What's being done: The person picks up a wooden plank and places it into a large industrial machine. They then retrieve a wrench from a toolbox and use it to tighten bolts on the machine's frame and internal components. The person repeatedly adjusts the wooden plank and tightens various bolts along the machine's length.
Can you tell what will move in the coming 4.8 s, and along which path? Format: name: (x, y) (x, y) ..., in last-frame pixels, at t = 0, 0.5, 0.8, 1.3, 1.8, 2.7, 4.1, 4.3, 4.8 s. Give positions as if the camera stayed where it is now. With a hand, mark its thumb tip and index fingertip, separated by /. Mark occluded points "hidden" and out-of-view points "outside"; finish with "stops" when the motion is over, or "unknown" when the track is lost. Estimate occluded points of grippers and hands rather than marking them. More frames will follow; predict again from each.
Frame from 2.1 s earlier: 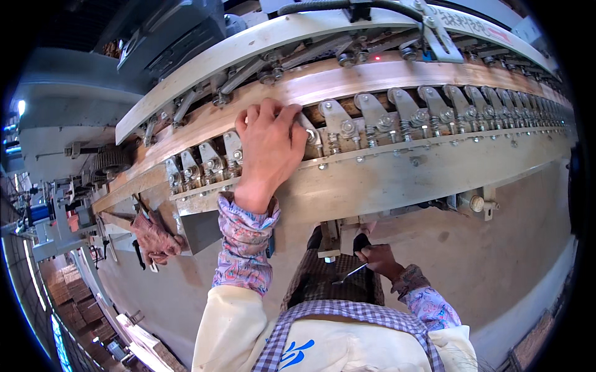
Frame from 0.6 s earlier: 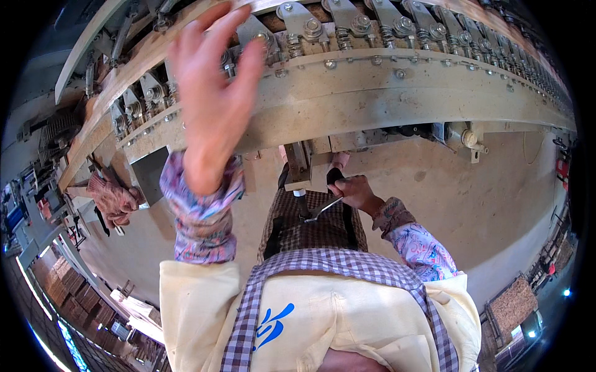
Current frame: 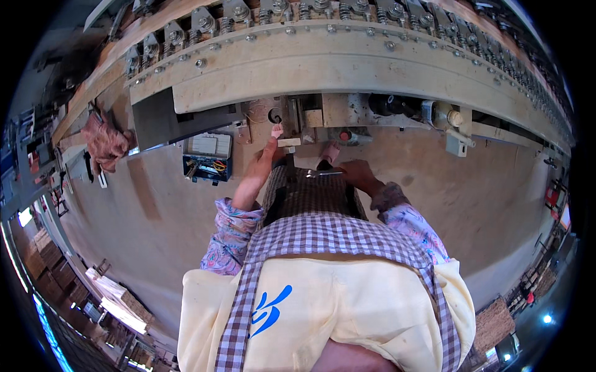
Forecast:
metal wrench: (325, 173) (371, 175) (348, 157) (319, 148) (322, 146) hidden (390, 274) (379, 291) (454, 239)
left hand: (269, 139)/(279, 144) (239, 155)/(260, 152) (270, 147)/(281, 143) (288, 151)/(291, 148) (286, 154)/(290, 150) (280, 173)/(295, 171) (274, 133)/(285, 140) (352, 192)/(343, 193) (493, 231)/(487, 226)
right hand: (336, 175)/(342, 173) (376, 185)/(381, 187) (369, 170)/(374, 170) (350, 158)/(359, 151) (345, 152)/(345, 144) (316, 145)/(318, 144) (387, 259)/(384, 261) (373, 280)/(369, 282) (450, 246)/(443, 248)

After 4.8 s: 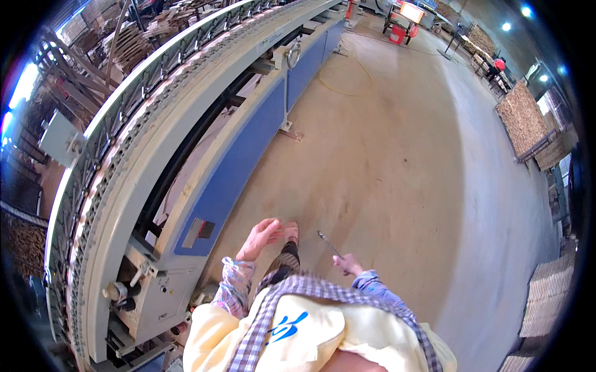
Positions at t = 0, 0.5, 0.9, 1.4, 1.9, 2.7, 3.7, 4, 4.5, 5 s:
metal wrench: (332, 246) (334, 184) (334, 144) (290, 173) (271, 192) hidden (258, 36) (250, 43) (252, 44) (276, 43)
left hand: (276, 221)/(280, 222) (299, 135)/(300, 140) (197, 245)/(203, 246) (140, 294)/(149, 294) (157, 292)/(161, 294) (224, 245)/(222, 247) (218, 77)/(217, 73) (218, 78)/(217, 74) (218, 83)/(217, 82) (217, 46)/(209, 51)
right hand: (336, 257)/(338, 266) (372, 208)/(377, 214) (346, 148)/(351, 149) (297, 183)/(304, 185) (284, 191)/(287, 193) (356, 181)/(363, 185) (258, 46)/(257, 48) (249, 52)/(248, 54) (251, 55)/(248, 56) (282, 45)/(279, 47)

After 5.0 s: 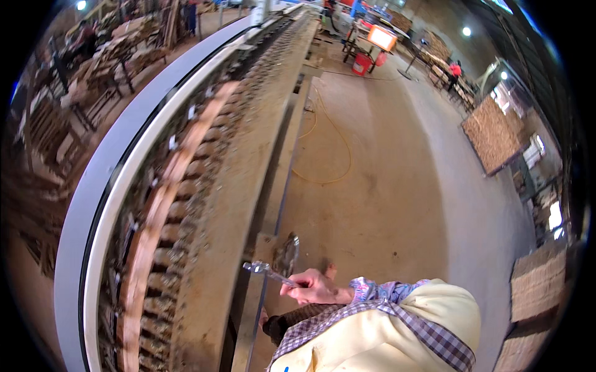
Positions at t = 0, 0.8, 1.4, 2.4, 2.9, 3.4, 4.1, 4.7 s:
metal wrench: (275, 275) (382, 145) hidden (335, 46) (318, 46) (315, 54) (317, 43) (322, 44)
left hand: outside (378, 123)/(376, 118) (384, 81)/(382, 81) (325, 43)/(323, 46) (322, 45)/(318, 48) stops
right hand: (291, 293)/(285, 295) (393, 153)/(389, 154) (405, 175)/(406, 179) (341, 46)/(341, 49) (323, 44)/(324, 46) (318, 53)/(320, 55) (320, 42)/(322, 43) (325, 42)/(327, 44)

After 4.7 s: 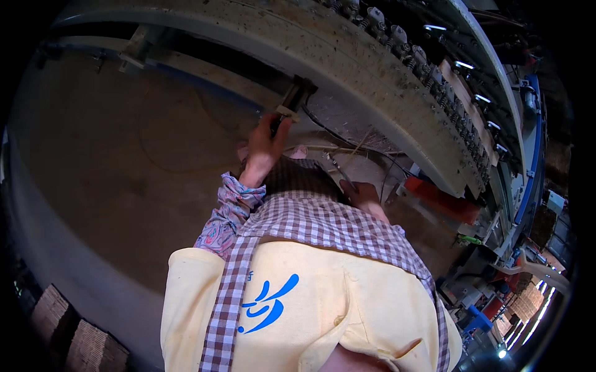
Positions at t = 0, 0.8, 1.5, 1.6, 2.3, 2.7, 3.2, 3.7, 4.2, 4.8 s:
metal wrench: (341, 171) (326, 170) (330, 169) (343, 171) (501, 192) (505, 189) (503, 194) (474, 167) (469, 157) (373, 182)
long black adjusting bolt: (276, 124) (274, 121) (274, 140) stops
left hand: (289, 123)/(281, 118) (285, 121)/(284, 121) (275, 123)/(272, 121) (276, 112)/(271, 104) (394, 99)/(393, 90) (388, 102)/(387, 91) (389, 106)/(386, 93) (390, 109)/(384, 95) (386, 112)/(381, 96) (331, 68)/(334, 55)
right hand: (341, 182)/(346, 194) (333, 184)/(335, 189) (338, 184)/(337, 186) (348, 184)/(347, 183) (499, 205)/(501, 204) (504, 190)/(505, 189) (503, 197)/(502, 196) (478, 172)/(471, 168) (472, 162)/(468, 156) (393, 204)/(388, 191)

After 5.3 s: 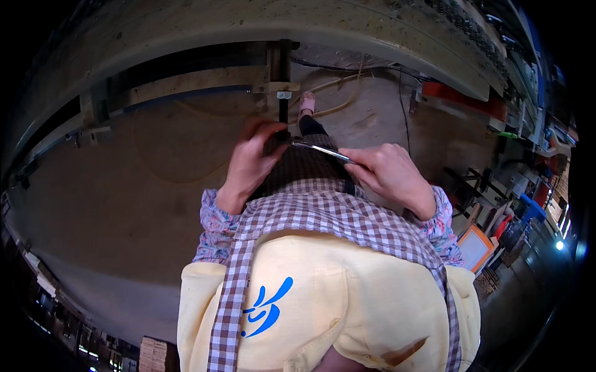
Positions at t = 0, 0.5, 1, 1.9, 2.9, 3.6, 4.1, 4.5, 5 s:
metal wrench: (322, 150) (308, 143) (321, 138) (297, 138) hidden (272, 161) (265, 158) (261, 159) (259, 160)
long black adjusting bolt: (283, 116) (285, 114) (289, 112) (281, 129) (268, 133) (247, 154) (241, 152) (234, 152) (234, 154)
left hand: (282, 147)/(281, 127) (286, 143)/(286, 130) (287, 141)/(287, 131) (286, 101)/(280, 106) (273, 109)/(274, 110) outside outside outside outside
right hand: (353, 166)/(345, 154) (335, 159)/(338, 150) (344, 150)/(359, 146) (303, 136)/(303, 134) (297, 141)/(292, 138) (287, 148)/(292, 147) (284, 148)/(286, 145) (280, 147)/(282, 145) (279, 150)/(284, 149)

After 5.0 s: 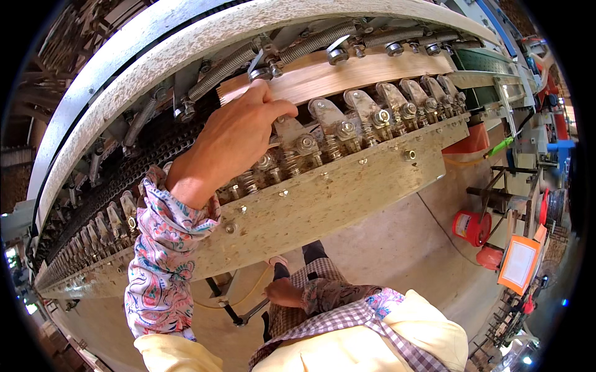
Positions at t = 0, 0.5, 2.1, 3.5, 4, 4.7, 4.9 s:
metal wrench: (255, 310) (246, 310) (237, 311) (234, 321) (285, 293) hidden hidden
left hand: (260, 121)/(288, 112) (263, 123)/(290, 113) (302, 101)/(324, 93) unknown
right hand: (269, 297)/(274, 294) (241, 302)/(250, 298) (240, 301)/(241, 300) (214, 323)/(217, 327) (287, 295)/(291, 294) (325, 264)/(325, 272) (325, 263)/(325, 271)

